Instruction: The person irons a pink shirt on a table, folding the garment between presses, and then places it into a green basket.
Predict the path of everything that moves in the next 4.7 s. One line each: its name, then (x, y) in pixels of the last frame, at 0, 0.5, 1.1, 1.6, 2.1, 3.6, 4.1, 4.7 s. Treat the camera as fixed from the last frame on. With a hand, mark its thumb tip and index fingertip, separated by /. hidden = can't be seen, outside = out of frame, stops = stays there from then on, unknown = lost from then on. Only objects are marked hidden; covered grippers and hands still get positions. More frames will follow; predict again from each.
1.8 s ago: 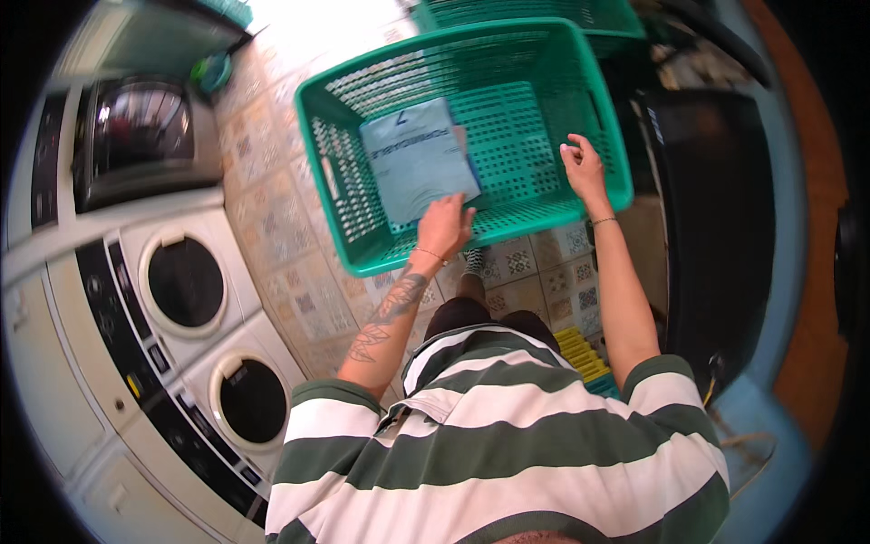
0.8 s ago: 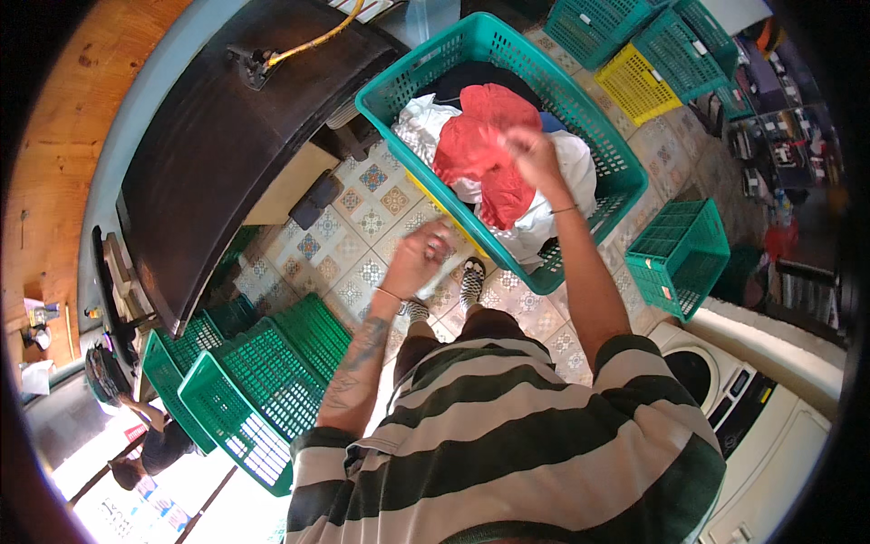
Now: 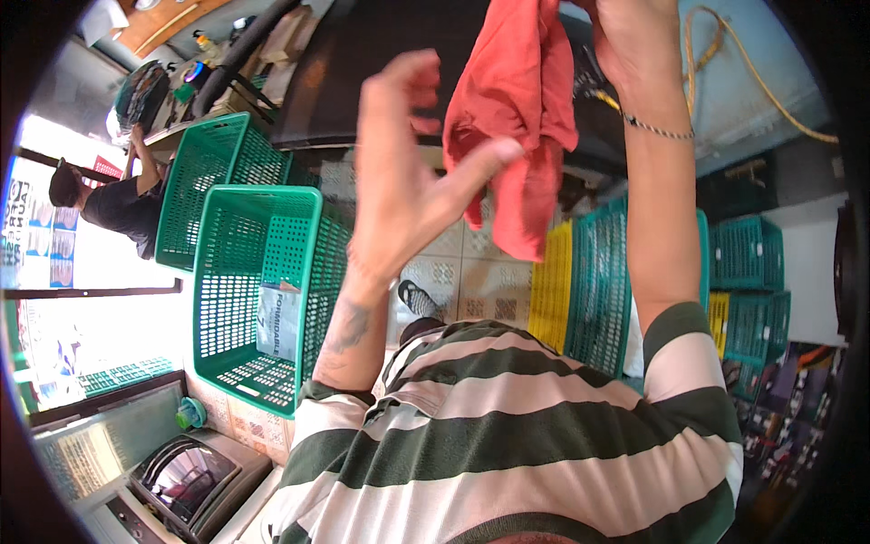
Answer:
pink t-shirt: (514, 116) outside (471, 54) (479, 57) outside outside outside outside
left hand: (511, 164)/(447, 75) outside (409, 42)/(400, 36) (480, 58)/(490, 59) outside outside (379, 31)/(371, 47) (379, 35)/(374, 38)
right hand: outside outside (526, 43)/(525, 45) (522, 116)/(528, 111) outside unknown

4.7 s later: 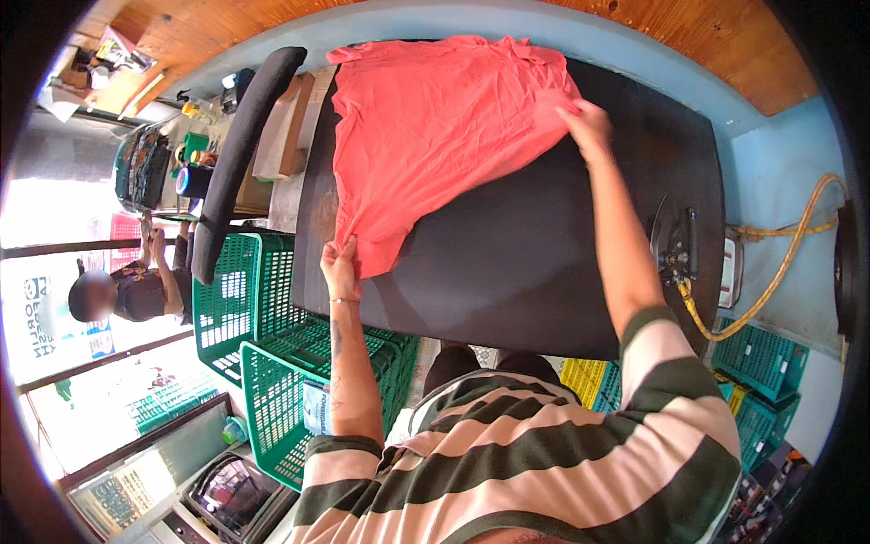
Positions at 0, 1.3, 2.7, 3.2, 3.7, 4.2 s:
pink t-shirt: (435, 122) (486, 250) (512, 175) (523, 178) (529, 162) (531, 150)
black steam iron with yellow hose: (676, 242) (676, 242) (676, 242) (676, 242) (676, 242) (713, 206)
left hand: (353, 235)/(347, 241) (391, 73)/(388, 70) (383, 161)/(367, 143) (390, 240)/(348, 238) (391, 298)/(386, 297) (396, 285)/(370, 279)
right hand: (558, 112)/(565, 113) (645, 174)/(645, 170) (631, 226)/(645, 201) (643, 285)/(652, 284) (654, 277)/(662, 275) (725, 182)/(735, 190)

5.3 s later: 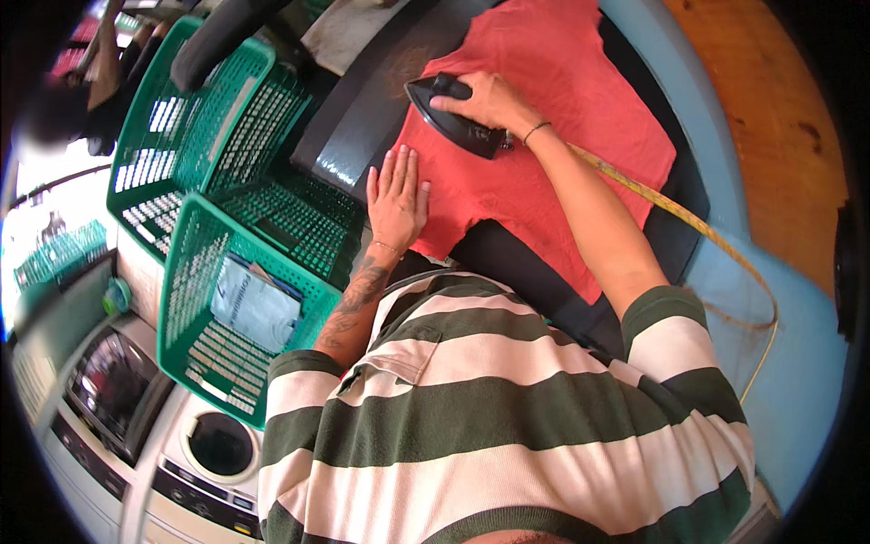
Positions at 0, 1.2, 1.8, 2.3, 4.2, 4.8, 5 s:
black steam iron with yellow hose: (455, 116) (544, 173) (524, 55) (512, 75) (622, 145) (656, 221) (655, 224)
left hand: (425, 184)/(411, 151) (488, 63)/(494, 38) (472, 6)/outside (434, 33)/(431, 9) (588, 62)/(602, 55) unknown
right hand: (440, 107)/(460, 96) (533, 165)/(548, 177) (516, 42)/(534, 56) (484, 57)/(506, 71) (627, 136)/(624, 151) (672, 206)/(659, 228) (666, 212)/(655, 235)

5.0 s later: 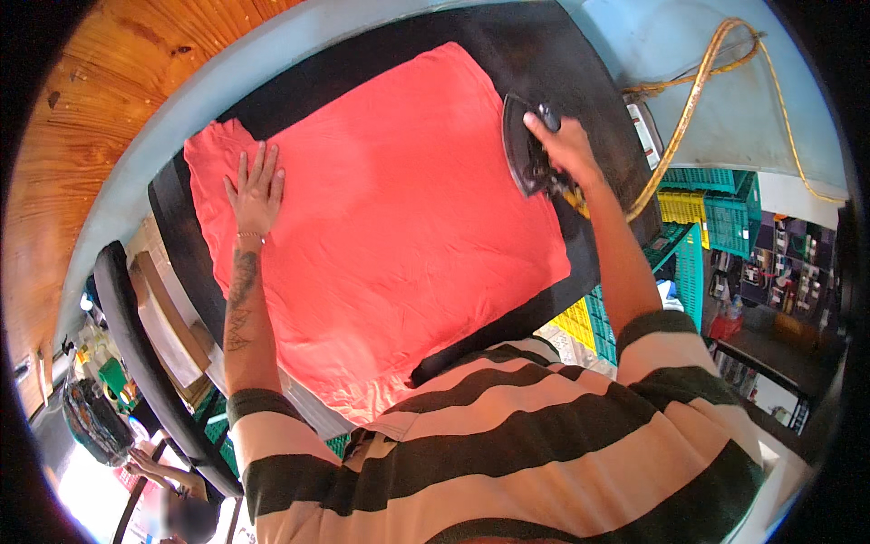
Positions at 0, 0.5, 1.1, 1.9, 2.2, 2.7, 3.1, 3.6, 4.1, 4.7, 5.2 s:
pink t-shirt: (387, 218) (387, 218) (387, 218) (387, 218) (387, 218) (387, 218) (387, 218) (371, 223) (354, 246) (353, 229) (356, 228)
black steam iron with yellow hose: (530, 146) (405, 292) (398, 183) (468, 201) (430, 282) (467, 234) (583, 202) (590, 158) (464, 272) (352, 389) (464, 293)
left hand: (279, 172)/(273, 147) (343, 146)/(336, 119) (314, 129)/(309, 106) (301, 268)/(276, 246) (332, 361)/(306, 347) (333, 361)/(304, 352) (374, 395)/(347, 401) (362, 404)/(359, 402) (369, 422)/(371, 417) (377, 419)/(382, 412) (378, 406)/(373, 404)
right hand: (523, 121)/(546, 145) (387, 324)/(412, 306) (370, 194)/(405, 175) (452, 191)/(478, 179) (402, 311)/(425, 287) (439, 230)/(470, 227) (578, 187)/(590, 190) (594, 142)/(599, 143) (451, 301)/(445, 268) (346, 422)/(334, 393) (443, 319)/(442, 286)

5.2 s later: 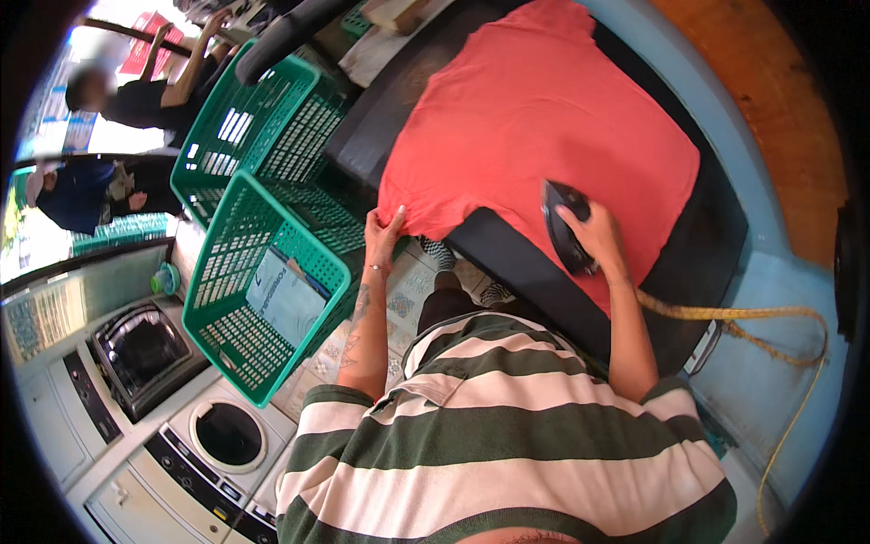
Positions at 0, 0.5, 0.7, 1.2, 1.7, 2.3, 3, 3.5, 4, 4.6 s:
pink t-shirt: (551, 136) (562, 153) (563, 148) (555, 169) (556, 163) (566, 163) (550, 172) (550, 172) (558, 157) (558, 154)
black steam iron with yellow hose: (568, 228) (678, 311) stops
left hand: (402, 207)/(392, 207) (395, 203)/(387, 202) (389, 204)/(384, 202) (408, 136)/(400, 135) (415, 113)/(403, 115) (409, 126)/(401, 129) (464, 171)/(436, 136) (447, 170)/(416, 136) (446, 170)/(409, 137) (444, 78)/(469, 115)
right hand: (561, 208)/(573, 203) (678, 300)/(691, 300) (605, 311)/(614, 302) (629, 323)/(626, 318) (648, 275)/(643, 270) (634, 291)/(633, 292) (604, 279)/(622, 268) (609, 274)/(631, 262) (490, 132)/(492, 111) (484, 156)/(480, 141)

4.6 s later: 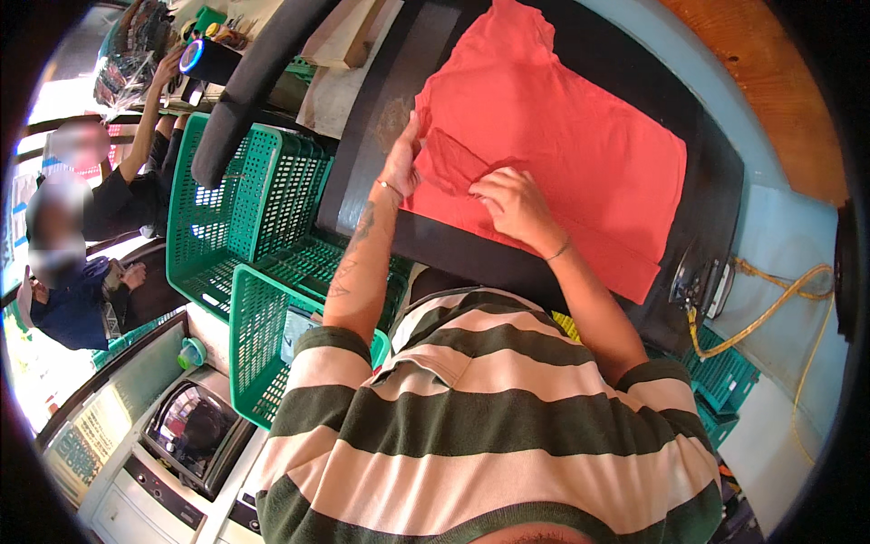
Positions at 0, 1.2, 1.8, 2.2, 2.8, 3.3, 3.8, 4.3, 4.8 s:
pink t-shirt: (551, 150) (548, 165) (549, 160) (550, 168) (545, 141) stops
black steam iron with yellow hose: (697, 282) (697, 282) (697, 282) (697, 282) (695, 278) (684, 262) (452, 173) (434, 193) (451, 188)
left hand: (419, 113)/(454, 142) (429, 153)/(419, 157) (431, 175)/(426, 148) (428, 170)/(420, 140) (500, 193)/(458, 148) (460, 192)/(411, 170) (423, 225)/(409, 198) (351, 215)/(343, 201) (329, 201)/(323, 188)
right hand: (486, 194)/(478, 179) (503, 180)/(511, 175) (506, 187)/(509, 177) (490, 204)/(492, 171) (700, 251)/(719, 257) (687, 240)/(685, 240) (424, 162)/(446, 148) (413, 200)/(443, 180) (424, 179)/(444, 162)

